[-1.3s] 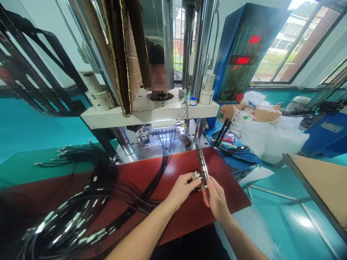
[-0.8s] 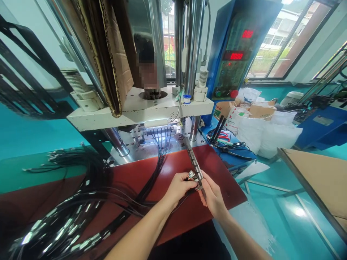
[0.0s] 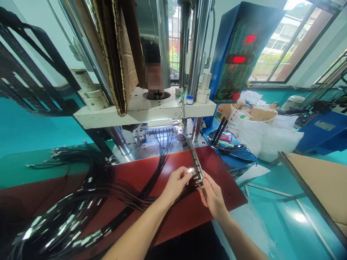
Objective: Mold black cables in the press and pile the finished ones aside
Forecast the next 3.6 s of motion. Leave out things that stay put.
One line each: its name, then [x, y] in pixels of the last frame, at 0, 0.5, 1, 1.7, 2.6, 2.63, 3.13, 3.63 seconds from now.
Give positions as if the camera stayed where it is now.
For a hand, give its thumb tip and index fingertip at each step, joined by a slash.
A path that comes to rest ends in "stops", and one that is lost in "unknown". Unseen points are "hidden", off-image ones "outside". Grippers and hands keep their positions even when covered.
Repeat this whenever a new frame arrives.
metal connector fixture bar: [196, 165] [197, 163] [193, 164] [193, 164] [190, 166] [190, 166] [190, 165] [186, 165]
left hand: [193, 173]/[189, 178] [196, 180]/[193, 180] [196, 177]/[194, 181] [195, 172]/[189, 177] [188, 168]/[185, 173] [188, 168]/[185, 173] [182, 164]/[180, 169] [183, 165]/[177, 172]
right hand: [204, 178]/[199, 170] [205, 179]/[200, 171] [201, 181]/[197, 172] [202, 180]/[197, 172] [199, 180]/[195, 172] stops

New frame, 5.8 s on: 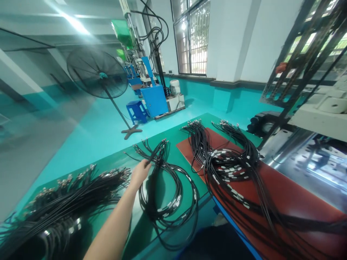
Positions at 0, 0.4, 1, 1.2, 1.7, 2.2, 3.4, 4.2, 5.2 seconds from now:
looped bundle of black cables: [149, 189] [142, 190] [150, 184] [139, 187] [140, 193] [146, 197] [157, 196] [157, 192] [162, 192]
large coiled bundle of black cables: [68, 209] [68, 209] [68, 209] [68, 209] [68, 209] [68, 209] [68, 209] [68, 209] [15, 257]
left hand: [151, 164]/[150, 166] [145, 164]/[141, 168] [146, 168]/[146, 169] [137, 174]/[137, 174] [138, 173]/[134, 173] [148, 175]/[141, 174] [155, 174]/[148, 174] [158, 169]/[151, 169] [60, 208]/[54, 205]

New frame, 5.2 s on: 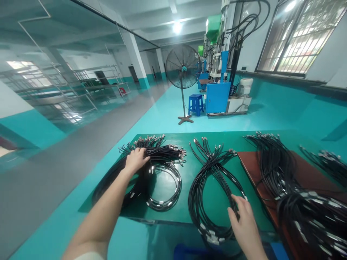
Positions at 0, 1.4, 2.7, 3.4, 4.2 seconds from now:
looped bundle of black cables: [211, 191] [213, 188] [212, 179] stops
large coiled bundle of black cables: [133, 170] [128, 169] [127, 157] [128, 157] [126, 170]
small coil of black cables: [163, 187] [163, 187] [177, 187] [171, 195] [168, 199]
left hand: [149, 156]/[146, 151] [150, 162]/[148, 165] [140, 153]/[142, 155] [143, 155]/[143, 157] [132, 160]/[130, 163]
right hand: [231, 206]/[231, 196] [193, 198]/[187, 194] [201, 170]/[202, 171] [190, 183]/[186, 181] [186, 189]/[186, 187]

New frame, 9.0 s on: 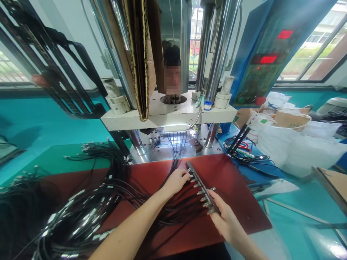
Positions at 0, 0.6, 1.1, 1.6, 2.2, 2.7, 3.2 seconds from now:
bunch of black cables with metal plugs: [142, 201] [141, 201] [138, 199] [136, 198] [138, 198] stops
left hand: [189, 175]/[187, 181] [194, 173]/[191, 183] [195, 176]/[192, 188] [194, 173]/[191, 179] [192, 167]/[184, 171] [191, 168]/[186, 173] [189, 168]/[187, 174]

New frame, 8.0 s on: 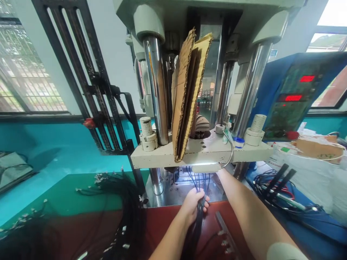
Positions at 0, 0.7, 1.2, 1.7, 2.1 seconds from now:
metal connector fixture bar: hidden hidden [200, 173] [224, 189] [253, 200]
bunch of black cables with molded plugs: [197, 220] [196, 218] [219, 230] outside outside
left hand: [205, 191]/[204, 192] [203, 186]/[202, 187] [216, 186]/[229, 193] [259, 251]/outside outside

